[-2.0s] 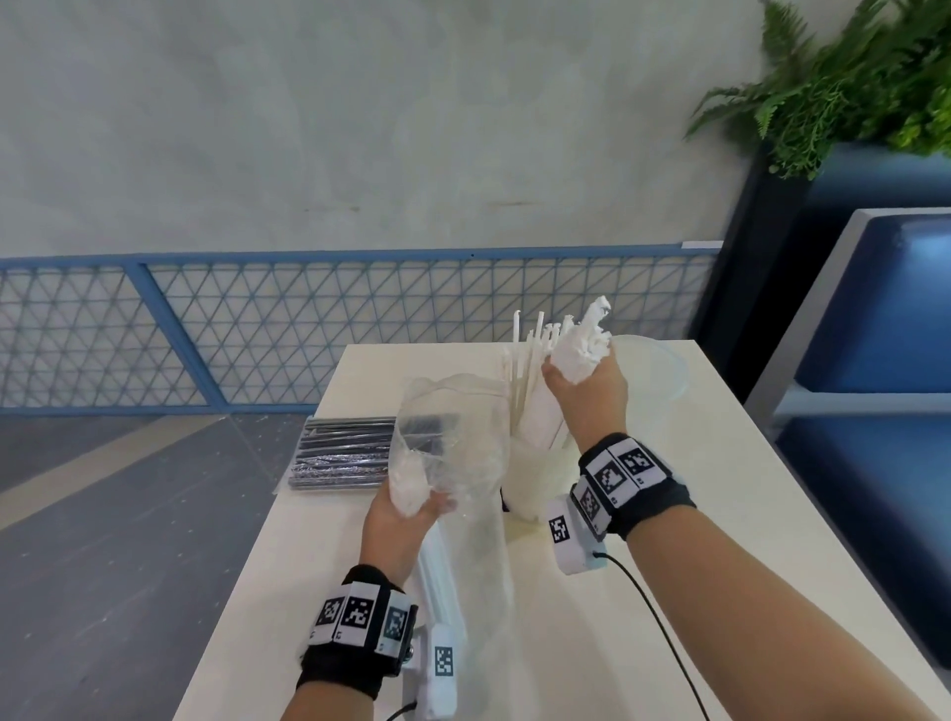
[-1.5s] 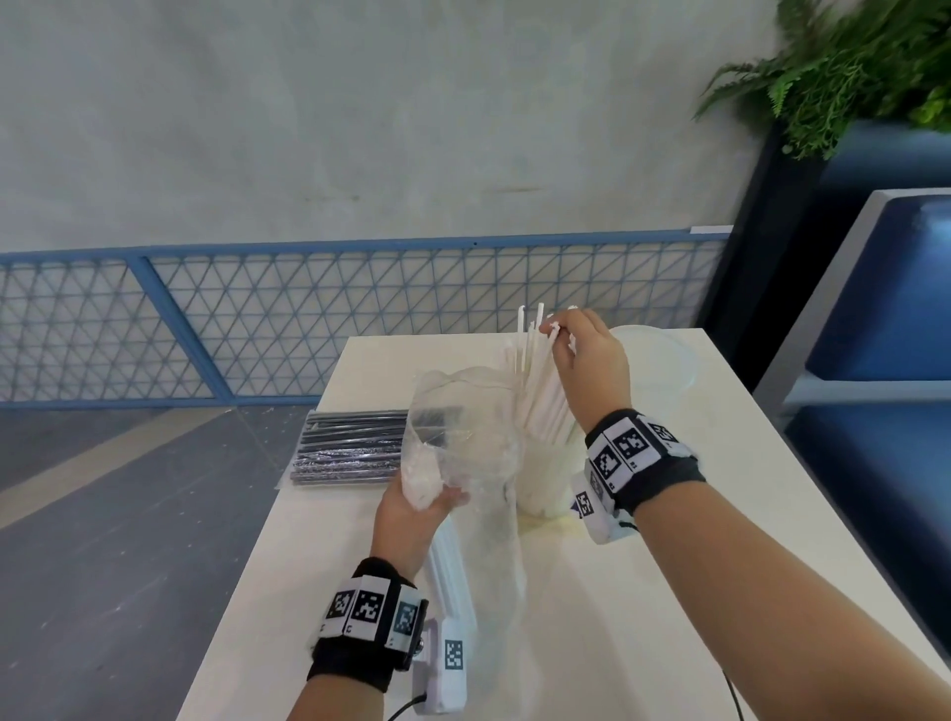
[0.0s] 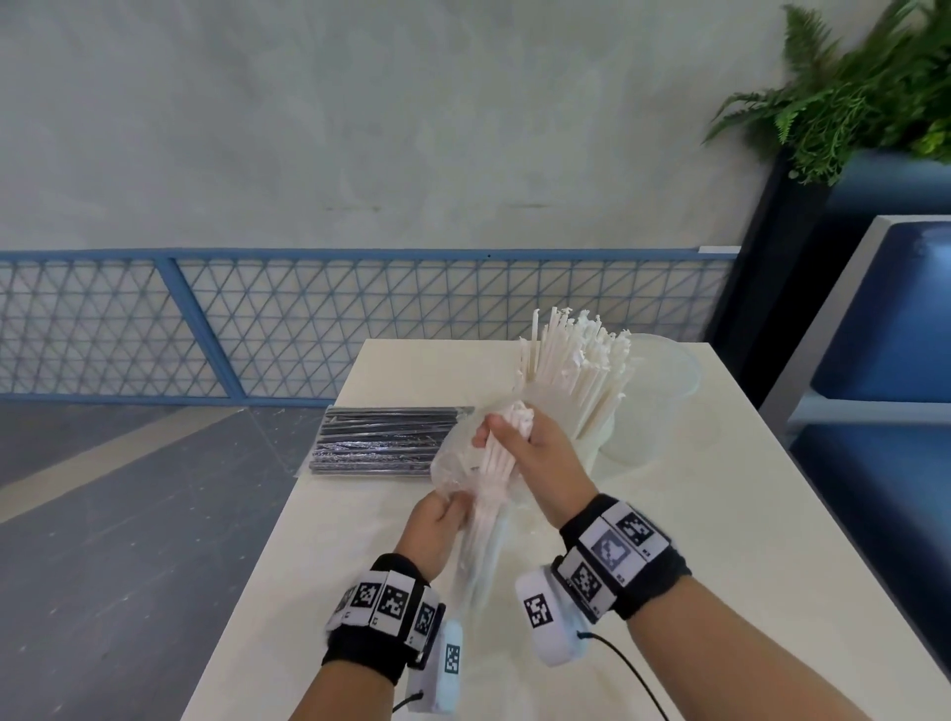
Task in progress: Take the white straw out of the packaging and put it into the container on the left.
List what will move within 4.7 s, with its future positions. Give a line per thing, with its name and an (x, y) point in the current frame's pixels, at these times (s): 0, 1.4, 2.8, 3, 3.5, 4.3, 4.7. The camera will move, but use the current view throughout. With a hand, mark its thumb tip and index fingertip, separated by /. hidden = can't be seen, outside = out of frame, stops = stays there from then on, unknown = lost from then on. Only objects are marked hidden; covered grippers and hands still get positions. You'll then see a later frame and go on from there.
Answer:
bunch of white wrapped straws: (492, 483) (523, 373) (552, 361) stops
clear plastic bag: (473, 505) (472, 489) (433, 458) (434, 469) (425, 489) (416, 559) (412, 561)
left hand: (461, 495)/(472, 520) (442, 484)/(448, 484) (405, 472)/(432, 473) (400, 470)/(431, 476) (398, 485)/(438, 496) (320, 527)/(318, 556) (361, 530)/(349, 556)
right hand: (492, 413)/(482, 430) (485, 352)/(501, 347) (521, 382)/(529, 383) (525, 394)/(550, 362) (534, 506)/(543, 494) (510, 529)/(529, 513) (473, 610)/(478, 543)

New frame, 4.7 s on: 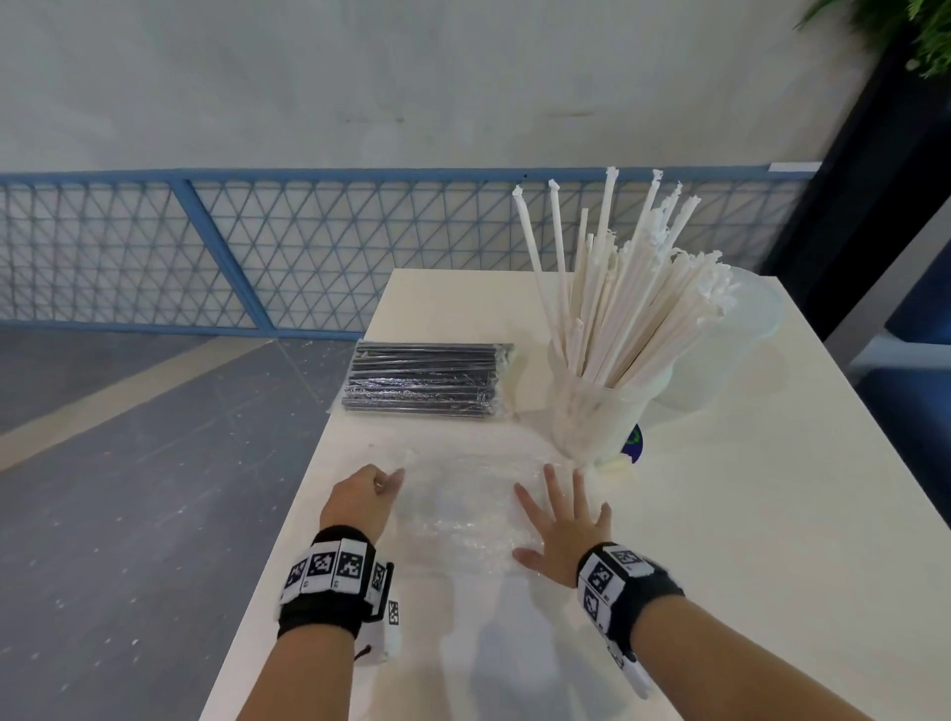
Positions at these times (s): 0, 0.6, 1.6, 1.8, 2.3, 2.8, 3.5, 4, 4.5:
bunch of white wrapped straws: (669, 324) (669, 324) (669, 324) (669, 324) (661, 318) (671, 286) (619, 363) (619, 341) (619, 341)
bunch of white wrapped straws: (612, 294) (612, 294) (612, 294) (612, 294) (614, 290) (630, 252) hidden hidden hidden
clear plastic bag: (461, 513) (442, 500) (549, 474) stops
left hand: (399, 470)/(387, 495) (411, 455)/(379, 415) (486, 538)/(436, 440) (552, 428)/(498, 340) (625, 402)/(594, 314) (643, 343)/(612, 247) (622, 317)/(617, 262) unknown
right hand: (514, 551)/(519, 485) (499, 569)/(493, 517) (528, 545)/(564, 468) (600, 417)/(652, 396) (598, 358)/(624, 306) (610, 296)/(646, 249) (620, 296)/(613, 266) unknown

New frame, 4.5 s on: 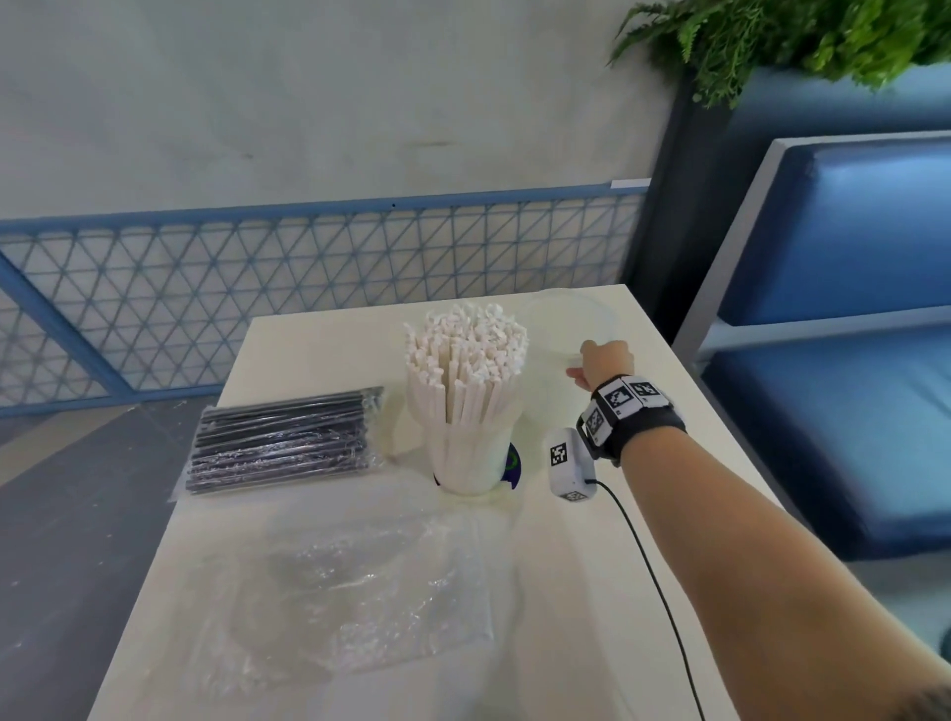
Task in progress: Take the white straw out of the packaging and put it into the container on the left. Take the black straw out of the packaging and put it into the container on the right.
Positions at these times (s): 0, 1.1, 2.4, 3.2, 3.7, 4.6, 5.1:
plastic pack of black straws: (282, 440) (282, 440) (268, 414) (441, 470) (427, 446) (469, 507) (475, 514)

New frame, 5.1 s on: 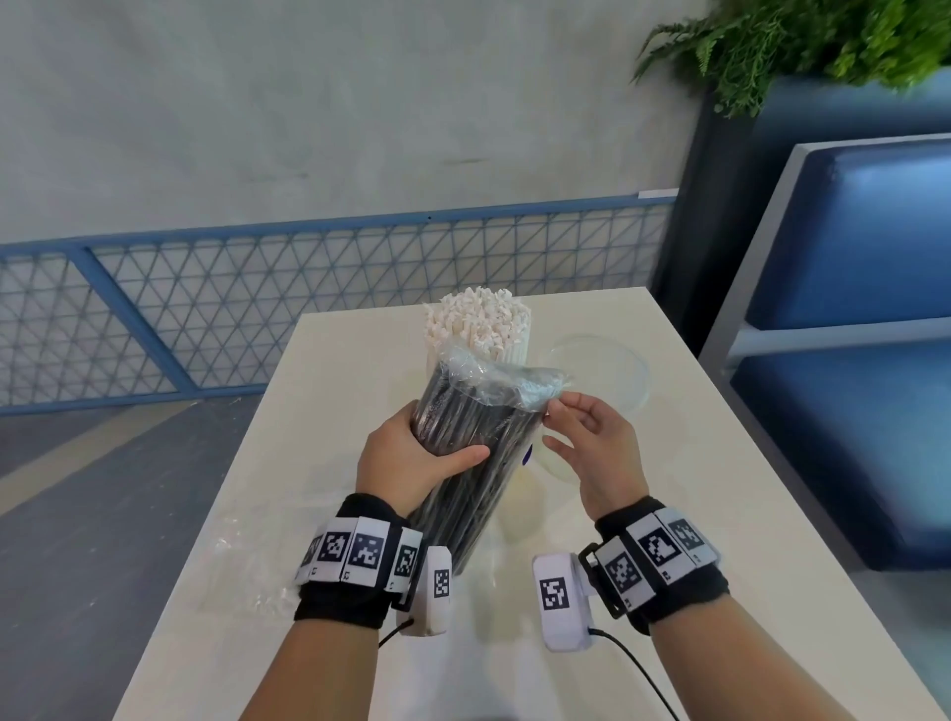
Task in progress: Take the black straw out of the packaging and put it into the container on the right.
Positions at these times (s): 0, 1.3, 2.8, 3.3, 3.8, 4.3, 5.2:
plastic pack of black straws: (473, 453) (452, 439) (473, 452) (474, 458) (479, 461) (481, 455) (470, 452)
bunch of black wrapped straws: hidden hidden hidden hidden hidden (504, 355) (508, 332)
left hand: (486, 450)/(452, 419) (467, 441)/(425, 413) (489, 470)/(459, 423) (498, 478)/(463, 426) (505, 487)/(469, 434) (488, 473)/(458, 433) (466, 394)/(470, 366)
right hand: (553, 402)/(554, 398) (539, 391)/(532, 389) (500, 388)/(493, 378) (481, 429)/(466, 380) (498, 397)/(487, 399) (541, 304)/(533, 299) (487, 308)/(502, 307)

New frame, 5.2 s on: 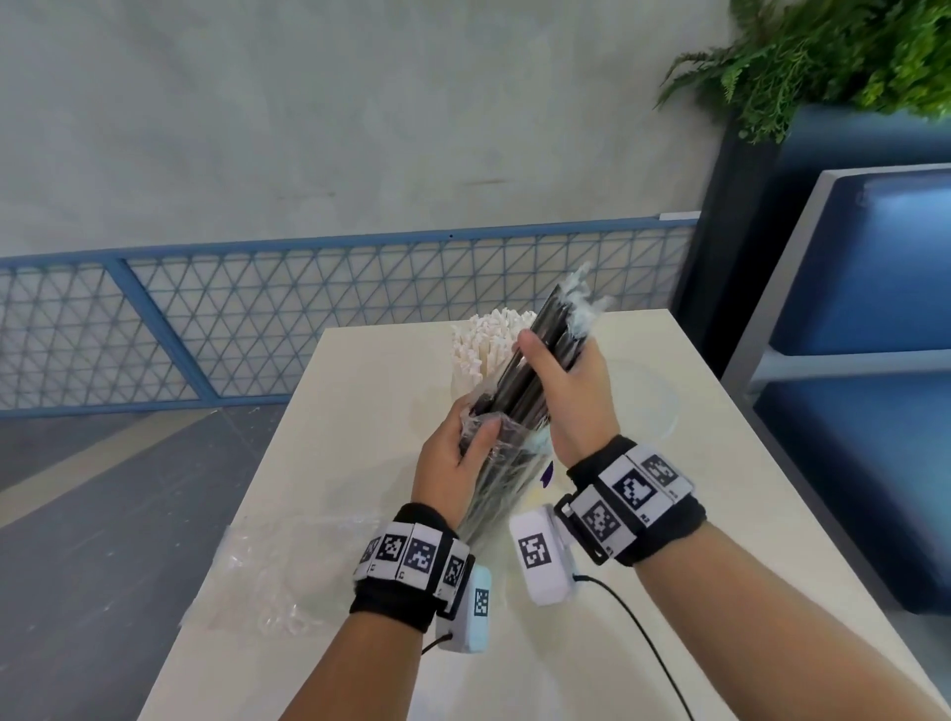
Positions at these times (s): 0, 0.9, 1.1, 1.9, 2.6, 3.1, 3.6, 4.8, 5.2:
plastic pack of black straws: (498, 476) (495, 472) (492, 476) (501, 470) (495, 463) (504, 456) (510, 450) (476, 468) (484, 470)
bunch of black wrapped straws: (538, 357) (545, 331) (526, 325) (560, 305) (747, 218) (779, 165) (621, 360) (640, 405) (640, 405)
left hand: (494, 417)/(500, 390) (458, 406)/(478, 394) (458, 404)/(477, 391) (458, 395)/(479, 396) (445, 391)/(467, 395) (454, 389)/(472, 388) (450, 386)/(475, 384) (492, 444)/(453, 404) (511, 457)/(478, 409)
right hand: (519, 332)/(532, 331) (506, 340)/(525, 323) (474, 394)/(477, 358) (484, 373)/(507, 353) (645, 243)/(676, 245) (692, 213)/(738, 207) (596, 339)/(634, 322) (513, 393)/(527, 421) (501, 449)/(512, 394)

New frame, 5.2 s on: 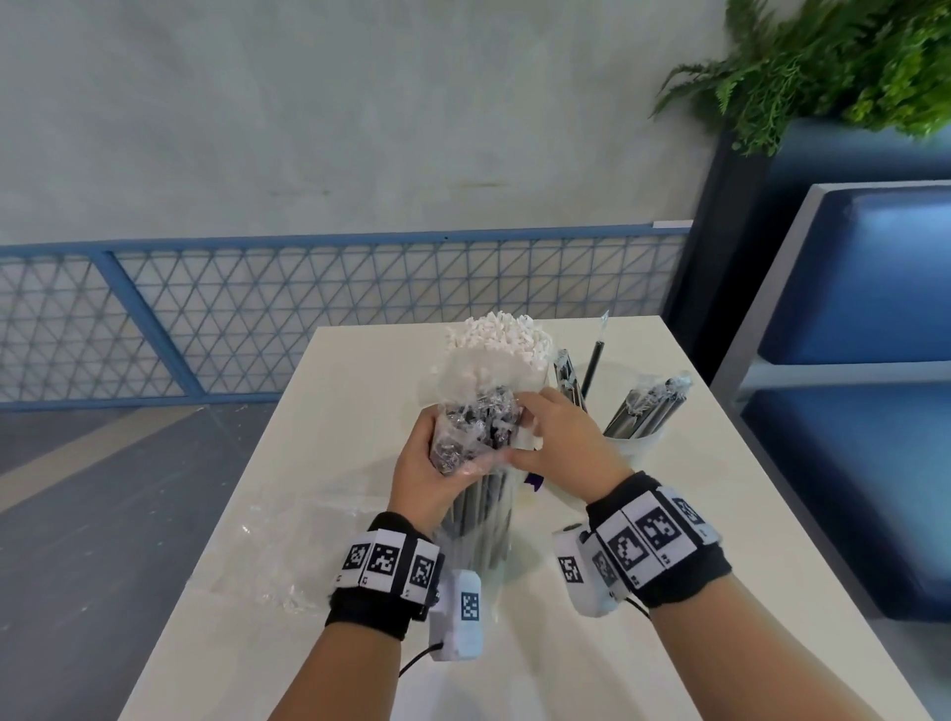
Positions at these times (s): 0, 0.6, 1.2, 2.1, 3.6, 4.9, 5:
bunch of black wrapped straws: hidden hidden (516, 431) (533, 407) (586, 364) (602, 360) (590, 370)
left hand: (505, 460)/(472, 412) (498, 474)/(466, 410) (514, 474)/(479, 409) (490, 463)/(479, 431) (504, 466)/(482, 429) (490, 448)/(466, 421) (490, 449)/(466, 421)
right hand: (495, 453)/(506, 398) (488, 457)/(503, 393) (478, 448)/(491, 413) (505, 452)/(513, 402) (588, 320)/(600, 320) (587, 329)/(626, 260) (586, 338)/(584, 299)

